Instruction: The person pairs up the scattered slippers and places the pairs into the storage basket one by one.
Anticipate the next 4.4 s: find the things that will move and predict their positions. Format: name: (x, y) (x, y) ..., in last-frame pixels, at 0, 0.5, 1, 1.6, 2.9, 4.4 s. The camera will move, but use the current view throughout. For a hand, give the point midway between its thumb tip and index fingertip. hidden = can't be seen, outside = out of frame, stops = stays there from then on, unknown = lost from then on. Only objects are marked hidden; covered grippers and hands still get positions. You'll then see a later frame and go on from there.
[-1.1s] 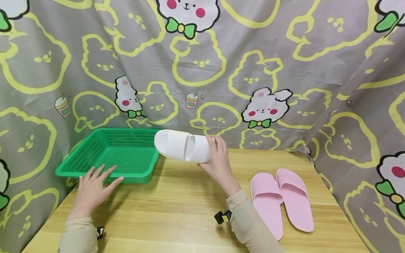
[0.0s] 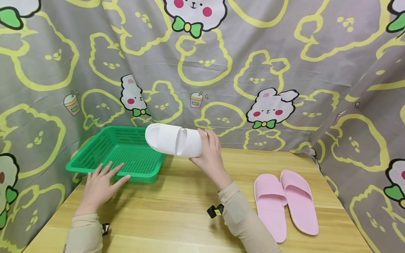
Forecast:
stacked pair of white slippers: (175, 141) (165, 137) (158, 134) (150, 131) (140, 130) (139, 138)
right hand: (194, 145) (185, 141) (178, 137) (169, 131) (155, 128) (150, 135)

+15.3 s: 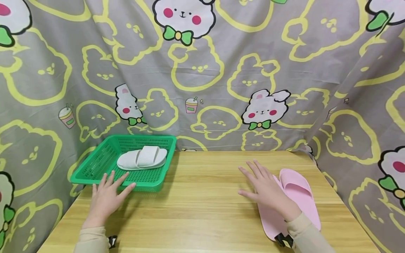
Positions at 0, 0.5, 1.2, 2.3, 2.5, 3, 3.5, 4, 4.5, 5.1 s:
left hand: (129, 179) (129, 178) (146, 172) (189, 167) (197, 165) (213, 162) (227, 164) (238, 164) (250, 166) (263, 173)
right hand: (240, 181) (256, 181) (274, 180) (289, 180) (291, 180) (293, 180) stops

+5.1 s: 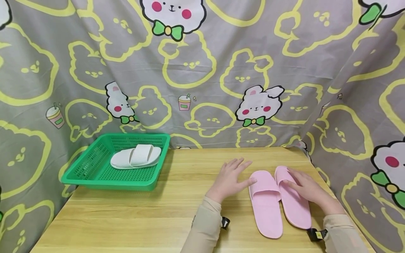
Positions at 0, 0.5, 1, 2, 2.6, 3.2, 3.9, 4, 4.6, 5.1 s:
pink slipper: (265, 204) (265, 204) (265, 204) (261, 208) (261, 208) (257, 206) (252, 196) (251, 195) (248, 190) (247, 188)
left hand: (255, 171) (269, 184) (270, 186) (269, 190) (265, 187) (262, 184) (255, 176) (254, 175) (249, 172) (245, 170)

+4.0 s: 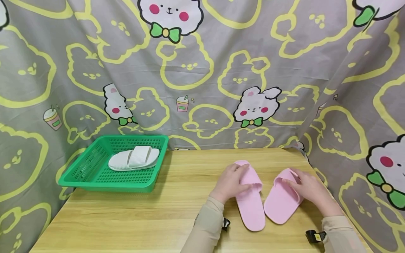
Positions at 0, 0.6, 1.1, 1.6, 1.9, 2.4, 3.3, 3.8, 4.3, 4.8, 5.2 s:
pink slipper: (249, 195) (246, 191) (245, 188) (242, 184) (241, 183) (240, 179) (236, 173) (232, 169) (229, 165) (226, 161) (224, 160)
pink slipper: (284, 196) (284, 197) (284, 197) (283, 196) (283, 196) (283, 191) (286, 180) (287, 174) (289, 168) (286, 162) (283, 157)
left hand: (252, 176) (247, 173) (243, 170) (238, 169) (237, 168) (233, 165) (227, 161) (223, 159) (220, 156) (215, 154) (214, 154)
right hand: (289, 175) (289, 177) (288, 178) (287, 177) (287, 175) (290, 172) (295, 165) (298, 162) (303, 157) (302, 150) (299, 146)

